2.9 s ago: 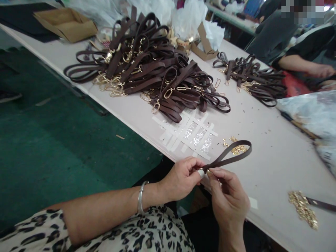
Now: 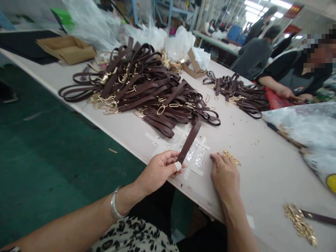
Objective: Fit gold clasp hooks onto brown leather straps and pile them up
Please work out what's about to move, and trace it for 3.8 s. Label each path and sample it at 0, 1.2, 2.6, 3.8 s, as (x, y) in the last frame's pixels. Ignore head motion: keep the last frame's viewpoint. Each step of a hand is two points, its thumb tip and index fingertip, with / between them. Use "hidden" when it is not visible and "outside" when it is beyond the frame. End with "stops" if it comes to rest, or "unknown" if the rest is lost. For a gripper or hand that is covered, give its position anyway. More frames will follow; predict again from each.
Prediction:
brown leather loop strap with gold clasp: (189, 143) (214, 168) (232, 184) (225, 181)
left hand: (184, 167)/(184, 158) (184, 193)/(201, 186) (206, 203)/(210, 189) (196, 198)/(209, 200)
right hand: (216, 160)/(211, 155) (196, 189)/(199, 190) (287, 211)/(287, 207) (209, 202)/(210, 201)

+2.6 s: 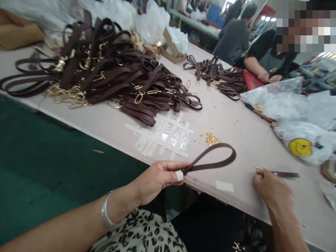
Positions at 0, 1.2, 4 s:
left hand: (187, 178)/(191, 166) (179, 177)/(191, 176) (198, 164)/(203, 156)
right hand: (259, 175)/(259, 172) (191, 178)/(193, 177) outside

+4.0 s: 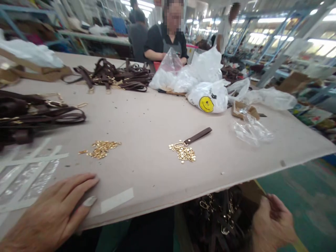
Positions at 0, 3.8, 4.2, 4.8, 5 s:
left hand: (84, 200)/(94, 183) outside outside outside outside

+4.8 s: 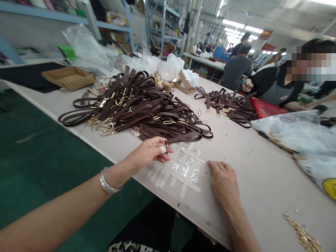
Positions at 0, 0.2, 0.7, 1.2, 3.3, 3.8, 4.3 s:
brown leather loop strap with gold clasp: (183, 138) (183, 162) (188, 172) (198, 174) (218, 188) (224, 183) (222, 183)
left hand: (168, 148)/(168, 144) (174, 179)/(176, 170) (183, 191)/(183, 179) (193, 200)/(194, 192) (203, 202)/(203, 196) (206, 207)/(204, 198) (202, 205)/(211, 197)
right hand: (215, 170)/(210, 163) (213, 173)/(208, 169) (214, 195)/(210, 184) (210, 198)/(208, 193) (293, 197)/(296, 200) (216, 203)/(218, 201) (212, 203)/(211, 203)

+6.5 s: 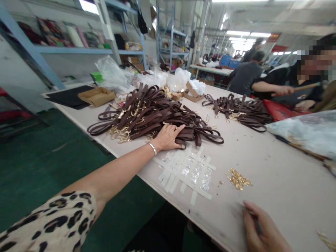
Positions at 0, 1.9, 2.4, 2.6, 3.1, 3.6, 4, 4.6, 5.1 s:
brown leather loop strap with gold clasp: hidden hidden (127, 143) (135, 153) (172, 177) (200, 189) (200, 192) (213, 197) (225, 206)
left hand: (184, 148)/(183, 127) (119, 158)/(126, 155) (110, 161)/(115, 159) (118, 173)/(129, 165) (162, 213)/(165, 206) (193, 226)/(194, 215) (194, 226)/(194, 214) (209, 233)/(209, 220) (212, 244)/(220, 231)

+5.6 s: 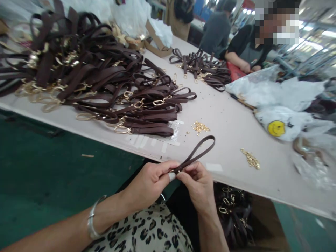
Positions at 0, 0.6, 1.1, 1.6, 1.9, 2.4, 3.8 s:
brown leather loop strap with gold clasp: (196, 153) (192, 145) (189, 150) (182, 145) (183, 147) (183, 146) (197, 147)
left hand: (176, 175)/(188, 166) (182, 169)/(184, 158) (177, 163)/(180, 165) (176, 174)/(175, 166) (178, 171)/(176, 168) (174, 165)/(174, 163) (178, 171)/(185, 167)
right hand: (180, 173)/(187, 172) (249, 148)/(249, 145) (235, 146)/(231, 144) (248, 154)/(247, 149) (240, 151)/(238, 146) (229, 155)/(224, 151) (185, 172)/(187, 168)

